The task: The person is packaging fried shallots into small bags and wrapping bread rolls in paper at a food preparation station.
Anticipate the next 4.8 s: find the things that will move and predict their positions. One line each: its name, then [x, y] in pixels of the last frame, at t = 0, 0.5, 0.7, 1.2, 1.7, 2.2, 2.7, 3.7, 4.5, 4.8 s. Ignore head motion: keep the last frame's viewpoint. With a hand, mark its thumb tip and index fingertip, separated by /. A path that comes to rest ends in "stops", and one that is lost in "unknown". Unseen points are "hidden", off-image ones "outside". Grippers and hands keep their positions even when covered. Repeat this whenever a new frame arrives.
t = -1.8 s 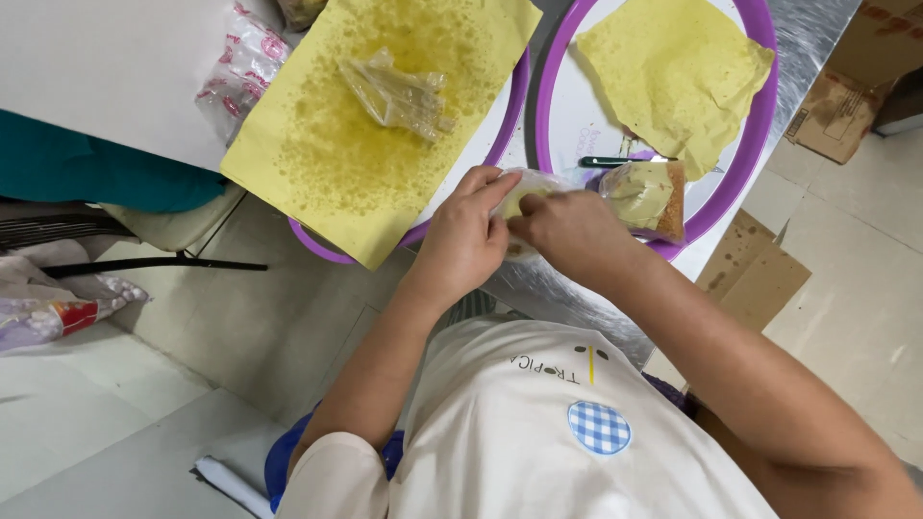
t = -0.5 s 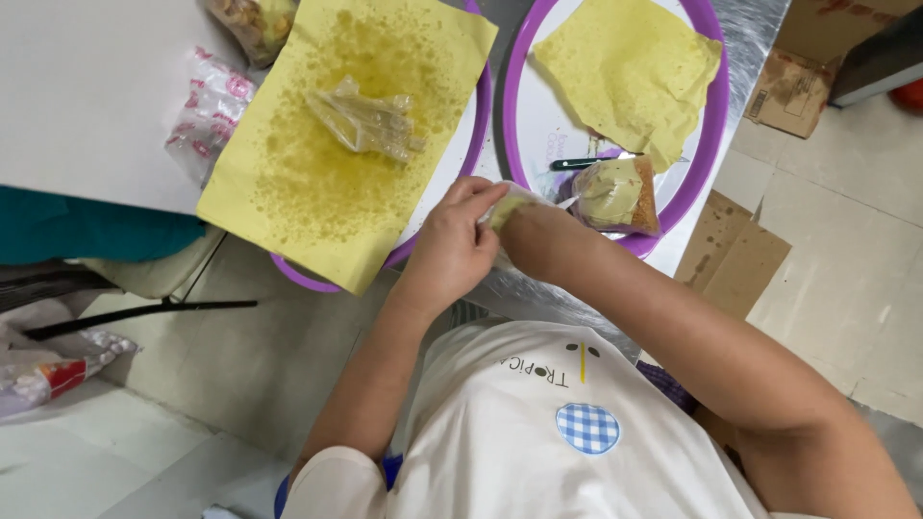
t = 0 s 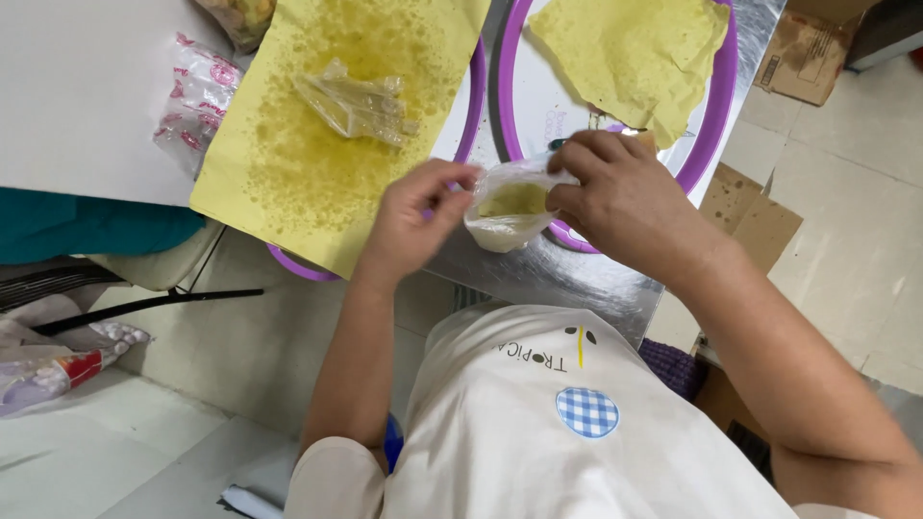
clear bag of fried shallots lined with yellow paper: [511, 209] [501, 205] [506, 208] [496, 207] [532, 222] [548, 245] [566, 282] [540, 235] [521, 227] [537, 223]
left hand: [470, 208]/[482, 171] [537, 242]/[531, 182] [532, 223]/[529, 193] [503, 184]/[515, 191] [514, 154]/[521, 200] [561, 177]/[548, 221] [611, 285]/[595, 203] [590, 171]/[610, 121] [539, 190]/[545, 216] [517, 188]/[563, 163]
right hand: [558, 211]/[559, 204] [527, 212]/[521, 201] [519, 211]/[521, 206] [568, 184]/[565, 123] [568, 264]/[520, 182] [597, 289]/[533, 196] [540, 309]/[515, 252] [536, 220]/[522, 229] [547, 199]/[529, 206] [550, 194]/[532, 201]

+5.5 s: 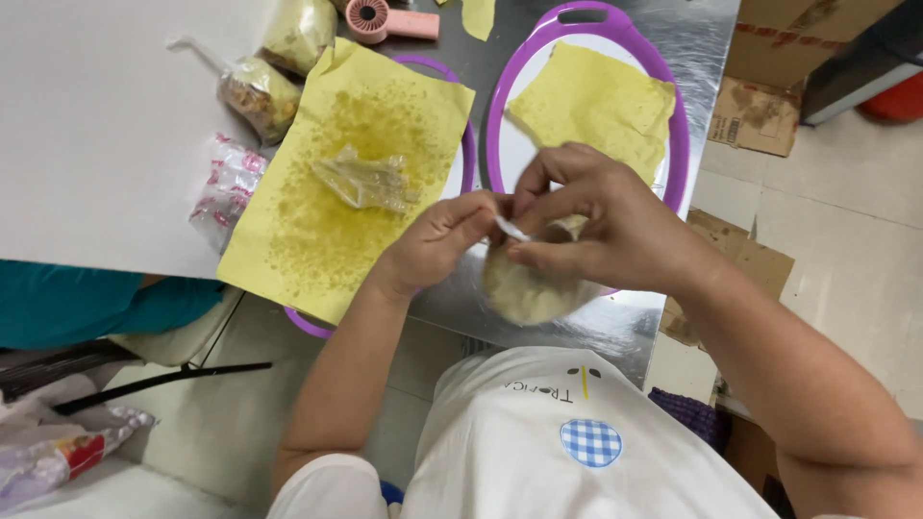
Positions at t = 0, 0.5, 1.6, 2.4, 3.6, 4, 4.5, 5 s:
clear bag of fried shallots lined with yellow paper: [534, 281] [437, 200] [511, 260] [507, 264] [515, 268] [519, 267] [517, 274] [523, 275]
left hand: [493, 212]/[504, 227] [535, 186]/[550, 199] [505, 226]/[508, 242] [496, 245]/[502, 234] [505, 261]/[504, 251] [512, 263]/[505, 258] [514, 257]/[517, 256] [523, 260]/[520, 260]
right hand: [508, 255]/[516, 240] [519, 153]/[528, 160] [511, 220]/[508, 219] [504, 256]/[506, 252] [510, 263]/[512, 259] [515, 261]/[521, 256] [520, 258]/[522, 253] [529, 267]/[530, 260]

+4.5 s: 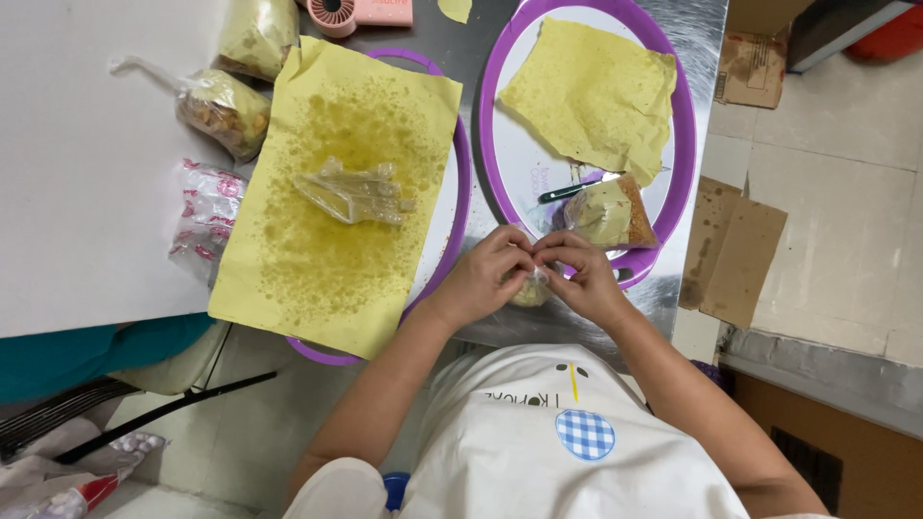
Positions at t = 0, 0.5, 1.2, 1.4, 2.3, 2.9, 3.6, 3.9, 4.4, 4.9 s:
clear bag of fried shallots lined with yellow paper: [531, 288] [536, 288] [530, 279] [531, 280] [534, 283] [535, 284] [526, 280] [524, 273] [535, 235] [576, 148]
left hand: [526, 271]/[530, 270] [536, 273]/[533, 274] [527, 267]/[525, 259] [527, 264]/[525, 261] [529, 269]/[524, 261] [530, 260]/[533, 256] [537, 252]/[531, 252] [530, 251]/[525, 253] [531, 203]/[529, 196] [536, 164]/[537, 159]
right hand: [532, 270]/[533, 265] [541, 277]/[541, 270] [536, 261]/[538, 255] [533, 264]/[537, 259] [535, 264]/[542, 263] [531, 268]/[535, 261] [533, 264]/[525, 264] [529, 268]/[516, 265] [594, 248]/[587, 219] [641, 257]/[657, 237]

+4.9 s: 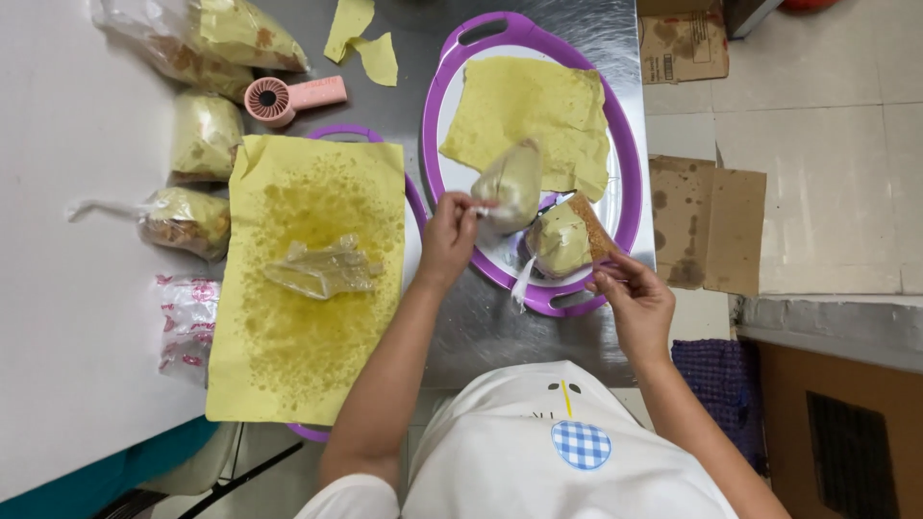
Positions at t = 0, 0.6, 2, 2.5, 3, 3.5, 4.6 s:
clear bag of fried shallots lined with yellow paper: [509, 187] [470, 203] [479, 203] stops
clear bag of fried shallots lined with yellow paper: [242, 32] [242, 32] [367, 197] [445, 327] [460, 345] [448, 336] [455, 301]
left hand: [475, 211]/[476, 206] [395, 192]/[408, 182] [353, 124]/[359, 137] [446, 306]/[441, 299] [449, 319]/[442, 319] [416, 316]/[410, 324] [468, 322]/[450, 294]
right hand: [600, 274]/[611, 251] [486, 246]/[470, 212] [471, 206]/[466, 168] [463, 315]/[465, 297] [470, 293]/[470, 278] [473, 289]/[463, 279] [462, 290]/[459, 279]

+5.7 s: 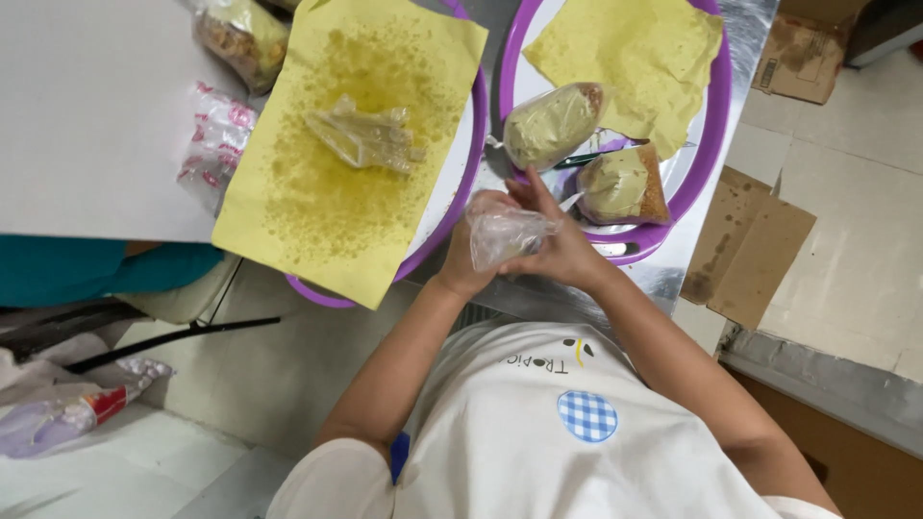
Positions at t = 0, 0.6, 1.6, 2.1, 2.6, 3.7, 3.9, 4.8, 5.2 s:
clear bag of fried shallots lined with yellow paper: [509, 239] [516, 231] [505, 225] [505, 228] [482, 218] [499, 250] [498, 246] [510, 182] [507, 257]
left hand: [533, 249]/[504, 188] [532, 240]/[529, 197] [512, 231]/[530, 205] [518, 198]/[531, 223] [477, 177]/[498, 215] [449, 238]/[446, 259] [444, 225]/[445, 246] [543, 209]/[547, 221] [496, 217]/[492, 234]
right hand: [501, 274]/[530, 165] [467, 272]/[454, 237] [479, 260]/[492, 252] [485, 261]/[485, 242] [477, 251]/[491, 240] [477, 243]/[483, 240] [478, 238]/[486, 238] [530, 181]/[540, 184] [508, 210]/[505, 211]

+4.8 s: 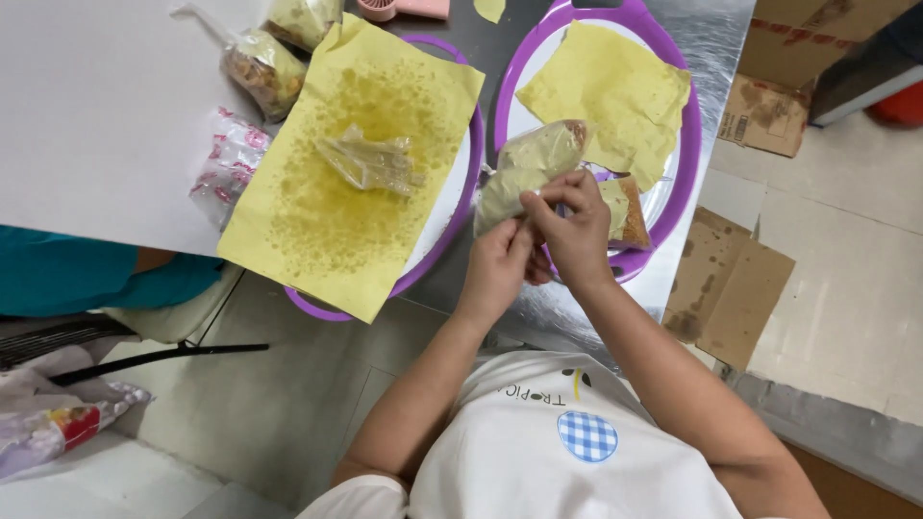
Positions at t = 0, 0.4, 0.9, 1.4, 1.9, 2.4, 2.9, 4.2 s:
clear bag of fried shallots lined with yellow paper: [505, 199] [501, 270] [502, 263] [506, 259] [509, 256] [511, 252] [511, 253] [527, 254]
left hand: [535, 225]/[539, 237] [492, 231]/[488, 248] [485, 238]/[490, 253] [500, 259]/[511, 237] [513, 254]/[516, 237] [514, 255]/[515, 235] [518, 253]/[513, 240] [520, 250]/[525, 244]
right hand: [523, 198]/[533, 202] [503, 226]/[500, 228] [495, 253]/[500, 247] [508, 247]/[509, 247] [514, 245]/[514, 244] [513, 247]/[513, 245] [515, 246]/[514, 244] [536, 244]/[532, 236]

